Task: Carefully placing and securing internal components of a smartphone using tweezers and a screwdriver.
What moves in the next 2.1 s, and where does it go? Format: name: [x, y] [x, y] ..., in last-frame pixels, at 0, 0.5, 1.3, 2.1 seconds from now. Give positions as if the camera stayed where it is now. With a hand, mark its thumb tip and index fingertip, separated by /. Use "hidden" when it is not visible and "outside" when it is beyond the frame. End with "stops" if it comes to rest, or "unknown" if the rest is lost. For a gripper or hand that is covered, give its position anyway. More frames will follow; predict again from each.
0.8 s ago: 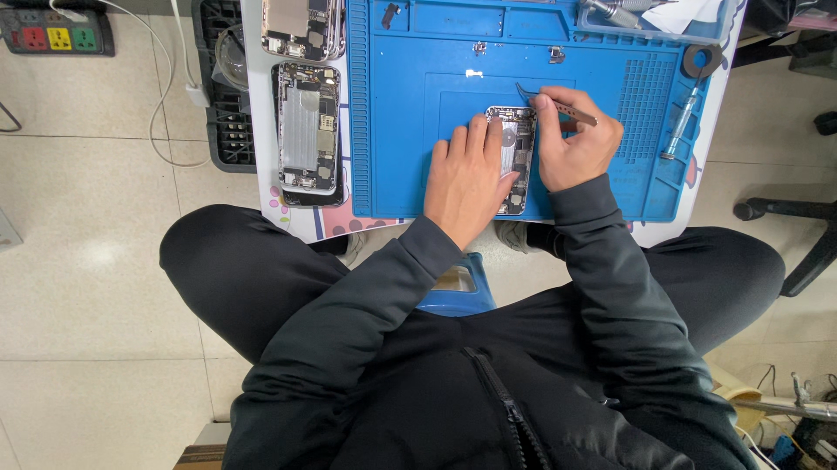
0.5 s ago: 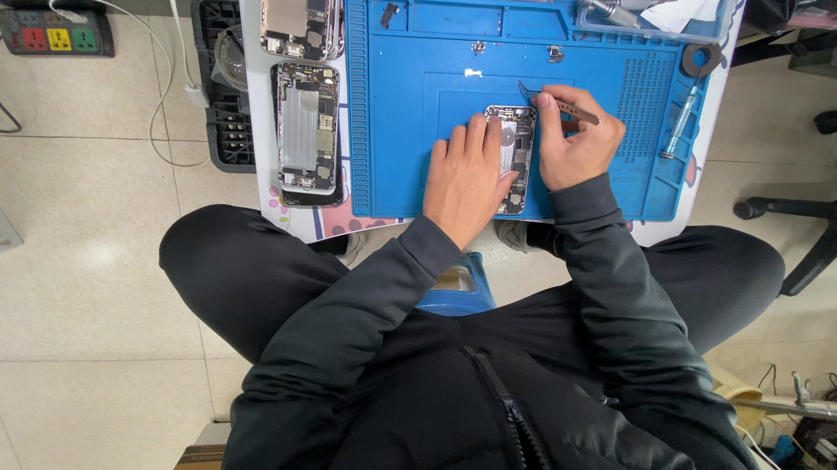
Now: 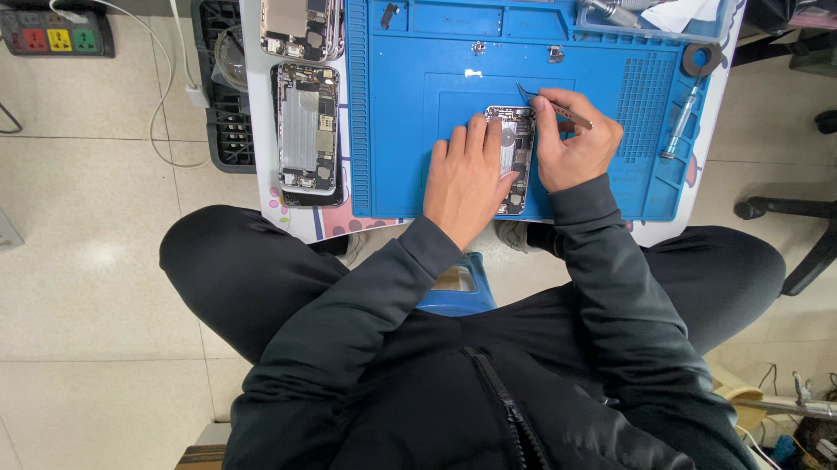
curved metal tweezers: [557, 108] [544, 74] stops
right hand: [546, 98]/[540, 90] [529, 66]/[529, 57] stops

